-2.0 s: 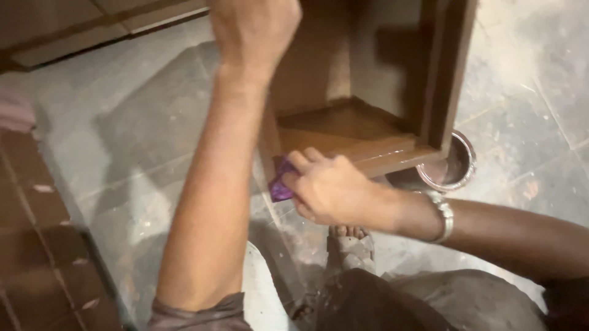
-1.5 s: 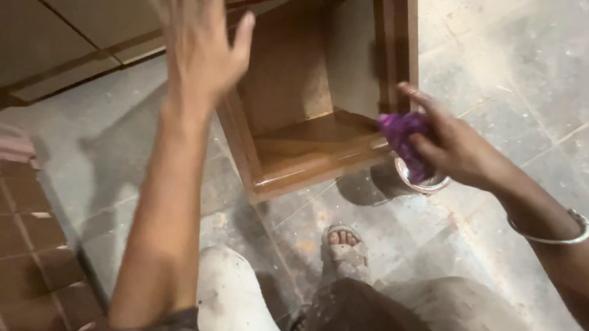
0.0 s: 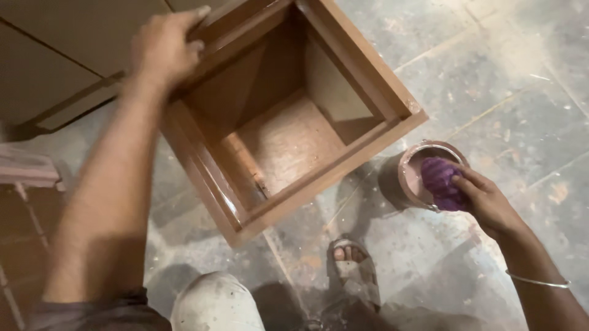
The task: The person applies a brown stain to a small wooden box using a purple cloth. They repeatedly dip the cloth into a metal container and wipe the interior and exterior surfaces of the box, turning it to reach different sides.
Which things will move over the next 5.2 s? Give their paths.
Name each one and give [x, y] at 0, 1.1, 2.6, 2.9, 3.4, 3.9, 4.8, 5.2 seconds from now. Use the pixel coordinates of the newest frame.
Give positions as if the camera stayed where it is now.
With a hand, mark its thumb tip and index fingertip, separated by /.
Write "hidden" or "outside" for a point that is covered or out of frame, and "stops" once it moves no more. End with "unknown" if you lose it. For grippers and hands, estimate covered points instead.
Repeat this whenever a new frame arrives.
small wooden box: [290, 115] [294, 70] [328, 127] [337, 153] [314, 139] [318, 137] [343, 133] [347, 136]
purple cloth: [444, 182] [431, 172] hidden hidden [480, 180] [477, 158] [368, 173] [323, 209]
left hand: [202, 47]/[207, 6] [303, 120]/[292, 103] [255, 179]/[214, 159] [262, 179]/[209, 154] [245, 149]/[198, 127] [247, 137]/[191, 118] [266, 141]/[215, 116] [265, 147]/[213, 119]
right hand: [458, 178]/[446, 165] [436, 177]/[431, 166] [419, 177]/[421, 162] [445, 180]/[445, 159] [472, 167]/[460, 152] [466, 165]/[468, 157] [388, 180]/[368, 171] [329, 213]/[322, 214]

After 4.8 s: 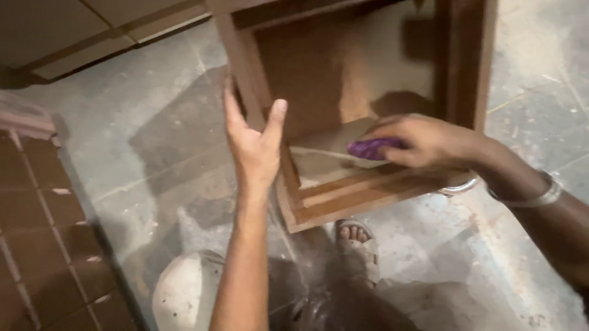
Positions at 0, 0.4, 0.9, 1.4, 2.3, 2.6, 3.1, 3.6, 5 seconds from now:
small wooden box: [359, 101] [364, 102] [367, 99] [362, 94] [360, 98] [358, 96] [362, 89] [360, 90] [360, 95]
purple cloth: [373, 149] [325, 181] [323, 175] hidden hidden hidden hidden hidden [335, 159]
left hand: [283, 101]/[233, 70] [281, 107]/[233, 72] [279, 102]/[233, 67] [282, 100]/[239, 67] [286, 107]/[245, 76] [283, 109]/[243, 76] [278, 109]/[242, 82] [276, 114]/[242, 90] [277, 107]/[239, 81]
right hand: [392, 157]/[372, 148] [331, 184]/[323, 186] [330, 180]/[323, 179] [363, 129]/[373, 131] [363, 111]/[366, 115] [368, 127]/[372, 131] [303, 136]/[304, 137] [302, 133]/[304, 132] [343, 160]/[344, 164]

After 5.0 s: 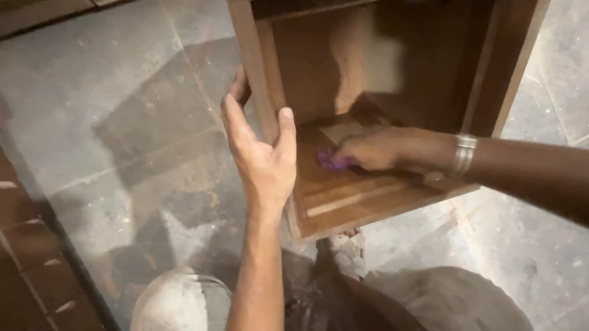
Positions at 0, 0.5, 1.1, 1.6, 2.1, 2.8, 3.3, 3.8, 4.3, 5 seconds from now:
small wooden box: [382, 106] [379, 107] [379, 95] [375, 101] [380, 104] [359, 120] [357, 114] [340, 96] [341, 116] [286, 41]
purple cloth: [333, 161] [372, 160] [371, 129] [353, 145] [330, 165] [318, 171] [308, 176] [576, 137] hidden hidden
left hand: [285, 111]/[243, 77] [285, 109]/[243, 75] [287, 113]/[245, 76] [285, 111]/[244, 74] [285, 115]/[243, 76] [280, 122]/[243, 93] [278, 116]/[240, 84] [293, 93]/[240, 67] [295, 147]/[253, 118] outside
right hand: [342, 163]/[341, 167] [372, 162]/[372, 167] [357, 113]/[360, 124] [326, 181]/[335, 181] [336, 161]/[337, 162] [293, 127]/[294, 129] [315, 179]/[306, 174] outside/[560, 131] [451, 160]/[448, 154] [416, 156]/[422, 157]

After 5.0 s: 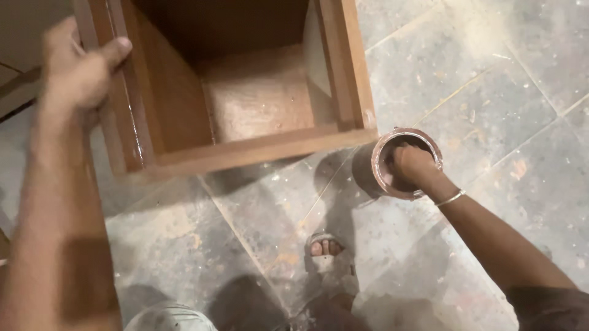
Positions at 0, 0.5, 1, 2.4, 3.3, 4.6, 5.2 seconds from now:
small wooden box: [235, 78] [218, 61] [219, 57] [246, 48] [228, 21] [277, 80] [277, 87]
purple cloth: hidden hidden [404, 163] [413, 159] [414, 158] [416, 163] [423, 168]
right hand: [393, 161]/[400, 161] [382, 167]/[392, 170] [414, 155]/[396, 150] [402, 167]/[400, 159] [404, 164]/[404, 155] [422, 161]/[415, 156] [434, 166]/[423, 150]

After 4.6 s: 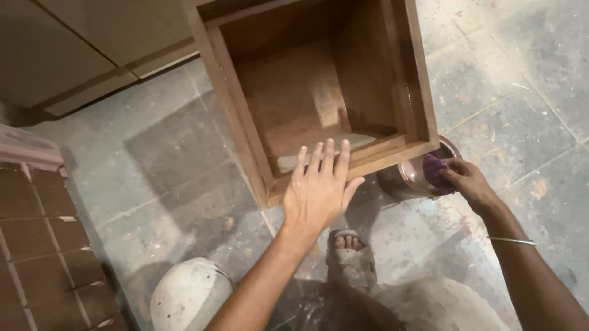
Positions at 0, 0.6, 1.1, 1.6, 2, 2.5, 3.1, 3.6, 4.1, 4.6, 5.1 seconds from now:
small wooden box: [318, 92] [317, 98] [334, 119] [347, 126] [342, 124] [345, 125] [347, 127] [349, 129] [349, 130] [351, 127] [350, 121]
purple cloth: [438, 172] [444, 176] [411, 168] [305, 201] [306, 193] [372, 162] hidden hidden hidden [294, 177] [339, 184]
left hand: [361, 180]/[342, 142] [270, 171]/[237, 155] [283, 196]/[252, 175] [286, 202]/[254, 182] [289, 200]/[256, 179] [289, 200]/[258, 179] [291, 203]/[259, 180] [289, 214]/[259, 196] [287, 215]/[258, 200] [288, 209]/[257, 191] [287, 204]/[255, 182]
right hand: [443, 170]/[437, 166] [455, 174]/[445, 160] [432, 178]/[402, 158] [317, 204]/[305, 206] [314, 193]/[302, 195] [358, 158]/[366, 158] [369, 164]/[377, 166] [313, 148]/[316, 147] [275, 164]/[276, 164] [312, 175]/[311, 173] [347, 190]/[329, 187]

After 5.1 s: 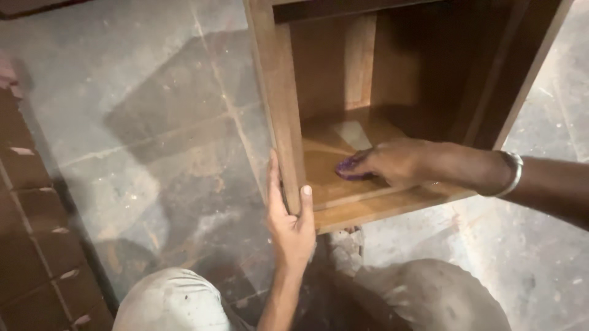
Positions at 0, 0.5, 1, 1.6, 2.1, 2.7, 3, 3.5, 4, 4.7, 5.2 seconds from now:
small wooden box: [400, 106] [396, 116] [394, 106] [394, 110] [377, 94] [378, 61] [375, 69] [404, 97] [391, 89] stops
purple cloth: [353, 167] [360, 139] [340, 152] [310, 172] [479, 145] [469, 160] [465, 165] [461, 170] [586, 133] hidden hidden
left hand: [305, 186]/[272, 155] [305, 187]/[274, 156] [306, 186]/[275, 155] [305, 185]/[272, 152] [304, 175]/[269, 144] [306, 142]/[274, 109] [297, 127]/[263, 96] [339, 140]/[311, 88] [350, 90]/[349, 57] [333, 89]/[354, 57] [319, 85]/[352, 37]
right hand: [362, 175]/[341, 168] [353, 133]/[348, 132] [355, 117]/[358, 112] [335, 184]/[325, 186] [514, 150]/[483, 130] [434, 159]/[436, 143] [427, 157]/[428, 156] [473, 181]/[463, 170] outside/[573, 109] [306, 128]/[300, 118] [297, 128]/[291, 118]

